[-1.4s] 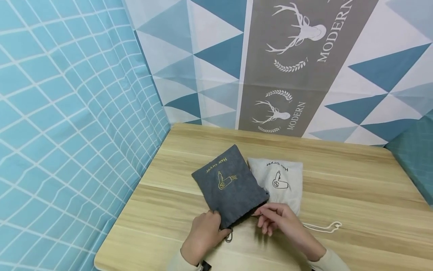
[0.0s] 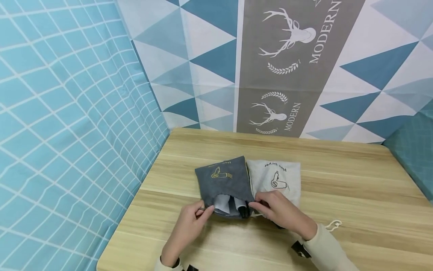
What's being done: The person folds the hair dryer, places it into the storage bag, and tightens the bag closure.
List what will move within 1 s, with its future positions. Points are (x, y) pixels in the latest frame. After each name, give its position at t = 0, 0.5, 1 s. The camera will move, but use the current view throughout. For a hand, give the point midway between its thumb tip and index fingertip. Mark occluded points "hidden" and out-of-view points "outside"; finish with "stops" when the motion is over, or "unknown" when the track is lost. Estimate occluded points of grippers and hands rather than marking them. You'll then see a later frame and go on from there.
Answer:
left hand: (202, 215) (187, 212) (176, 211)
right hand: (252, 210) (269, 212) (279, 218)

